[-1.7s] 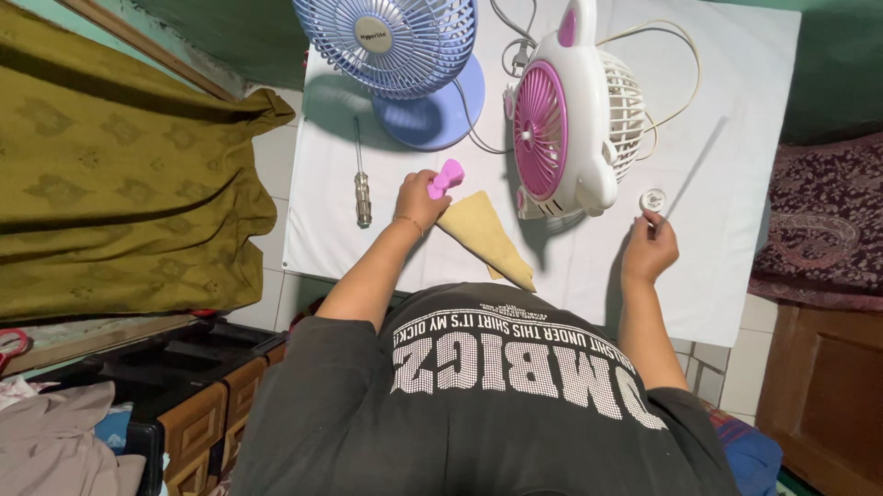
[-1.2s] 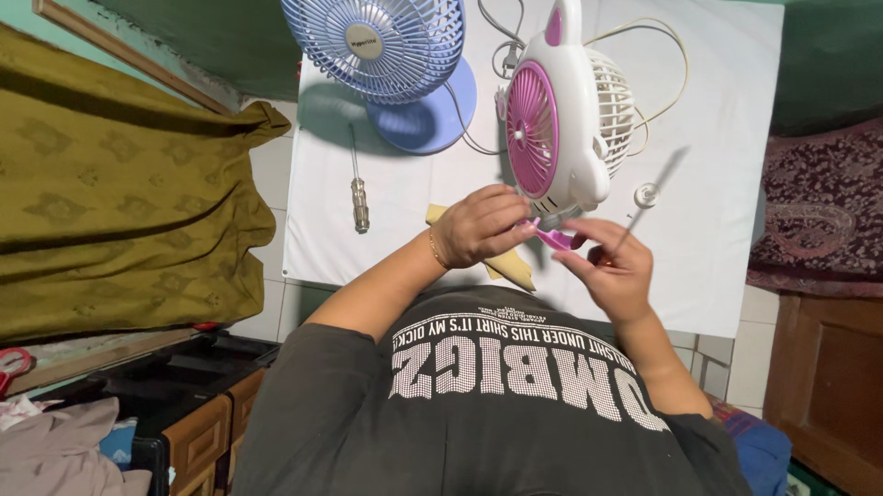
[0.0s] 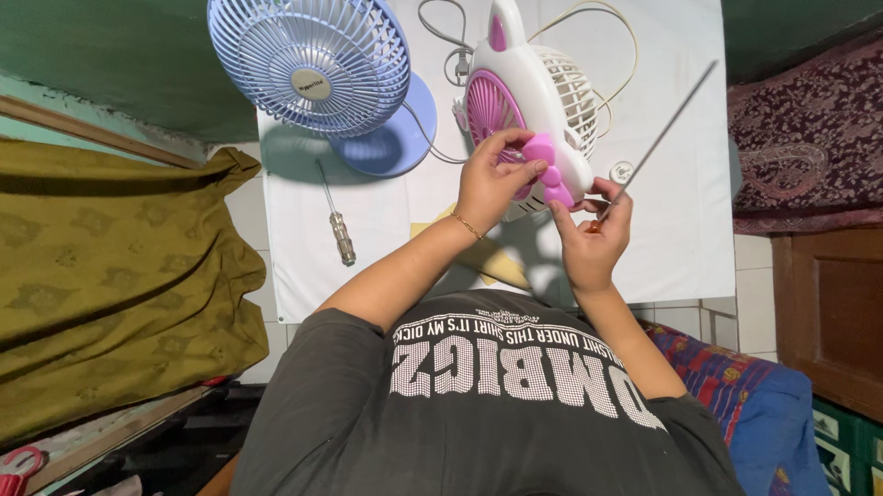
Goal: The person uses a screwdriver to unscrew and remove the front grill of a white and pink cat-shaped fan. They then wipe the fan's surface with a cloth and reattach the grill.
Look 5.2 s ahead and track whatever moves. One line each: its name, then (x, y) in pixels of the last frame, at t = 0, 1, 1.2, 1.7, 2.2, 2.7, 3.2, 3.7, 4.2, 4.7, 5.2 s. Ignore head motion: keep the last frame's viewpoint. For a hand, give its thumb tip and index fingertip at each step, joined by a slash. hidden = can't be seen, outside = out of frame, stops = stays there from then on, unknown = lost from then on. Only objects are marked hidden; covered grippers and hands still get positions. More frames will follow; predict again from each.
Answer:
white and pink cat-shaped fan: (528, 107) (529, 105) (531, 110) (538, 125) stops
pink plastic bow: (549, 171) (579, 184) (619, 177) (588, 185) (597, 174) (590, 199) (596, 210) (582, 185) (589, 179) stops
long orange-handled screwdriver: (644, 156) (696, 201) (679, 194) (706, 196) (705, 188) (645, 252) (720, 209) (666, 195) (680, 187) (680, 177) (683, 179)
left hand: (538, 166)/(529, 136) (525, 168)/(560, 115) (542, 165)/(572, 137) (560, 160)/(591, 130) (577, 183)/(596, 131) (563, 178)/(614, 108) (565, 213)/(589, 193) (564, 193)/(598, 112) (576, 187)/(595, 129) (588, 184)/(600, 133) (576, 184)/(597, 129)
right hand: (551, 204)/(595, 182) (604, 209)/(609, 202) (635, 201)/(631, 196) (609, 210)/(620, 201) (609, 205)/(621, 199) (596, 227)/(608, 224) (608, 231)/(639, 200) (600, 215)/(615, 204) (607, 208)/(623, 198) (609, 204)/(629, 196) (599, 209)/(621, 196)

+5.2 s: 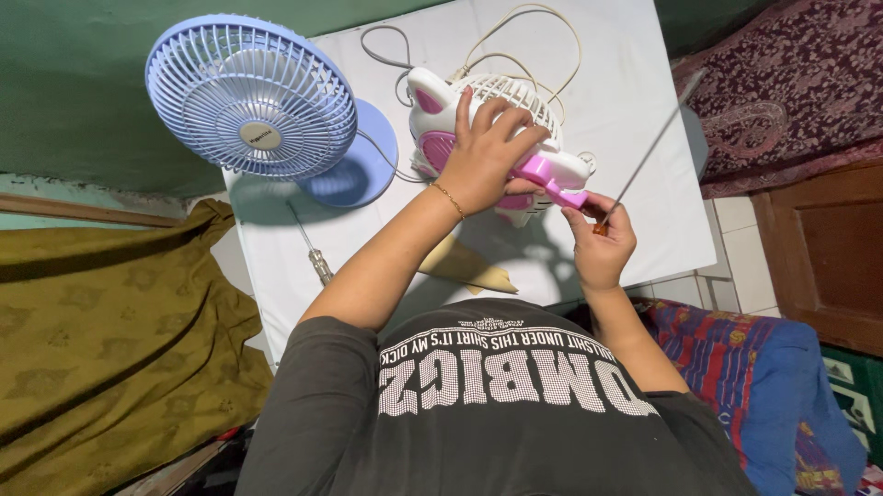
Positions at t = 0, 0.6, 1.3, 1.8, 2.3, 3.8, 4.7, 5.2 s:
white and pink cat-shaped fan: (488, 138) (490, 137) (485, 137) (506, 95) (504, 105) (453, 152) (460, 146) (462, 147)
pink plastic bow: (550, 183) (546, 183) (537, 180) (499, 150) (484, 139) (389, 199) (391, 186) (386, 185)
long orange-handled screwdriver: (639, 168) (636, 163) (617, 148) (551, 139) (622, 125) (386, 146) (395, 162) (379, 134)
left hand: (534, 191)/(544, 136) (533, 190)/(545, 135) (531, 184)/(538, 139) (509, 173)/(489, 132) (502, 177)/(470, 133) (414, 225)/(388, 196) (413, 214)/(397, 189) (410, 212)/(397, 188)
right hand: (565, 209)/(583, 194) (561, 207)/(579, 195) (551, 211)/(568, 196) (503, 195)/(521, 151) (614, 165)/(608, 150) (413, 204)/(406, 196) (398, 193)/(401, 186) (409, 186)/(408, 167)

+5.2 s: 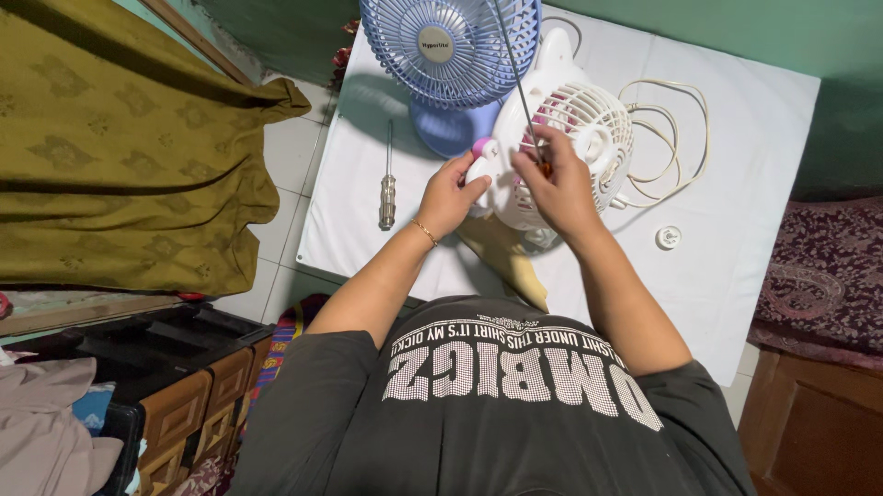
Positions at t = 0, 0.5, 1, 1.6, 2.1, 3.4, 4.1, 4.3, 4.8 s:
long orange-handled screwdriver: (521, 94) (579, 206) (566, 215) (565, 213) (580, 195) (602, 189) stops
left hand: (488, 181)/(486, 154) (484, 186)/(472, 131) (483, 185)/(484, 139) (486, 187)/(490, 141) (489, 187)/(494, 140) (495, 190)/(492, 138) (494, 186)/(483, 137) (491, 185)/(479, 137) (487, 182)/(476, 139)
right hand: (520, 155)/(526, 138) (604, 238)/(593, 213) (608, 250)/(594, 233) (605, 249)/(590, 230) (642, 223)/(623, 206) (667, 211)/(653, 196) (678, 212)/(680, 182) (673, 210)/(680, 184) (668, 212)/(678, 185)

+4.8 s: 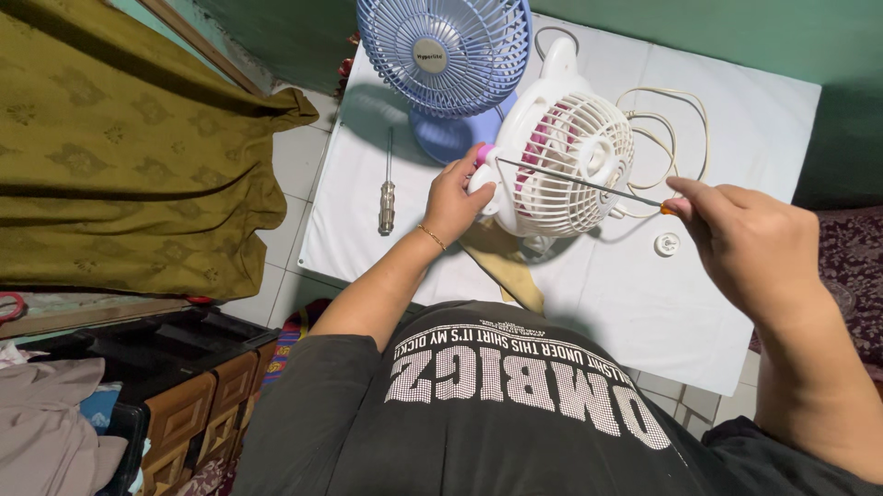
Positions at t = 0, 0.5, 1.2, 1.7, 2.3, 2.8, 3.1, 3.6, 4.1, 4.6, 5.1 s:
pink plastic bow: (483, 154) (479, 157) (477, 158) (481, 157) (483, 156) (479, 156) (478, 159) (478, 159) (479, 154) (496, 157) (494, 171)
long orange-handled screwdriver: (607, 189) (599, 194) (600, 199) (606, 195) (606, 192) (695, 211) (659, 209) (648, 204) (728, 192) (508, 177) (520, 182)
left hand: (492, 186)/(480, 144) (490, 186)/(478, 151) (491, 186)/(477, 156) (494, 188)/(481, 160) (494, 187)/(481, 158) (490, 191)/(479, 161) (489, 192)/(478, 162) (489, 193)/(478, 163) (489, 184)/(481, 156) (507, 189)/(503, 160) (506, 196)/(510, 187)
right hand: (668, 214)/(677, 188) (653, 220)/(671, 206) (657, 230)/(668, 197) (655, 223)/(663, 193) (662, 228)/(672, 212) (679, 258)/(684, 253) (666, 248)/(672, 243) (657, 243)/(661, 245) (683, 235)/(688, 235) (512, 228)/(512, 218) (519, 228)/(517, 220)

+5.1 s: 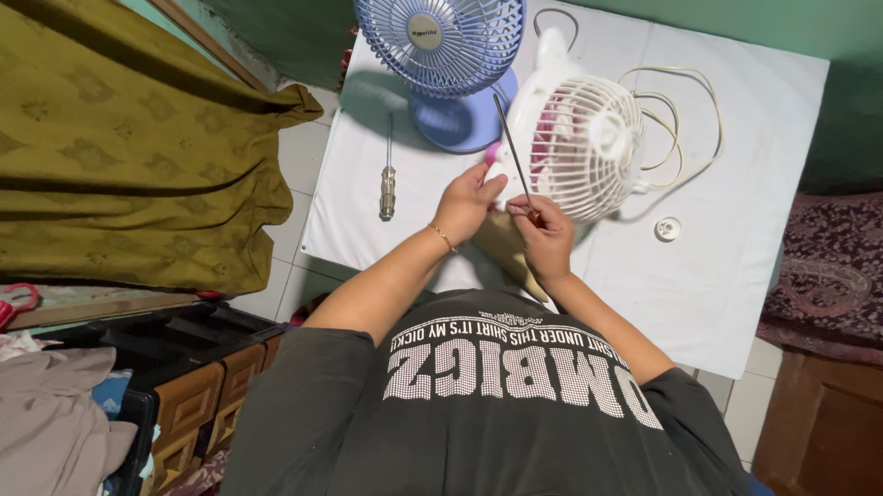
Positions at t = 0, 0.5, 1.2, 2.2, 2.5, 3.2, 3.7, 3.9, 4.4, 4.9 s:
long orange-handled screwdriver: (517, 163) (510, 171) (498, 191) (584, 234) (584, 235) (590, 231) (602, 224) (592, 232) (584, 239) (589, 228)
left hand: (504, 178)/(508, 169) (502, 179)/(501, 166) (502, 179)/(502, 166) (488, 172)/(493, 162) (489, 173)/(493, 163) (495, 176)/(496, 164) (506, 189)/(499, 166) (501, 193)/(493, 164) stops
right hand: (518, 210)/(516, 202) (514, 217)/(514, 210) (511, 216)/(513, 204) (638, 259)/(621, 246) (639, 260)/(621, 247) (649, 258)/(627, 240) (679, 253)/(651, 229) (658, 270)/(634, 240) (652, 281)/(627, 249) (661, 267)/(639, 230)

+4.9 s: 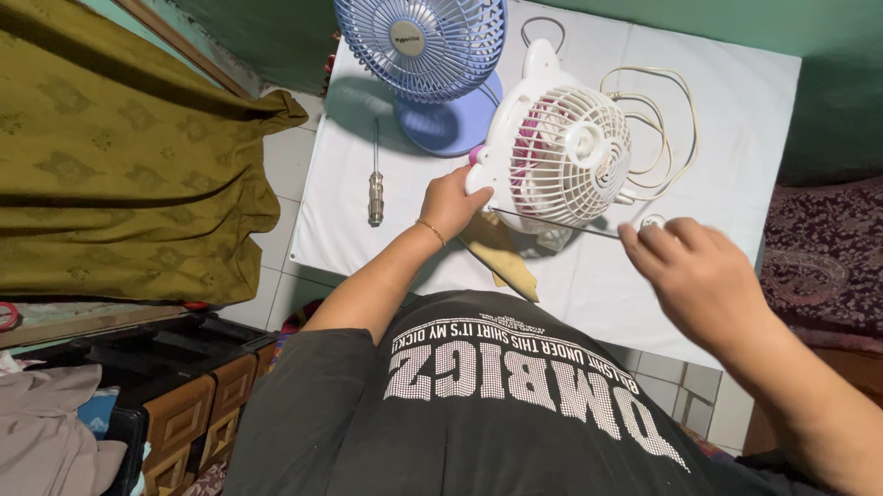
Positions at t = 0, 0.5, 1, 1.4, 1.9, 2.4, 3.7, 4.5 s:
long orange-handled screwdriver: (582, 229) (584, 233) (585, 231) (584, 229) (578, 234) (569, 244) (659, 185) (691, 207)
left hand: (490, 191)/(480, 170) (489, 190)/(480, 171) (491, 190)/(481, 171) (490, 189)/(481, 171) (490, 188)/(480, 167) (488, 185)/(482, 161) (488, 186)/(478, 155) (490, 186)/(479, 152)
right hand: (654, 266)/(632, 230) (648, 269)/(631, 237) (632, 259)/(630, 232) (632, 258)/(633, 236) (625, 261)/(628, 247) (609, 273)/(604, 263) (633, 238)/(651, 220) (642, 238)/(654, 223)

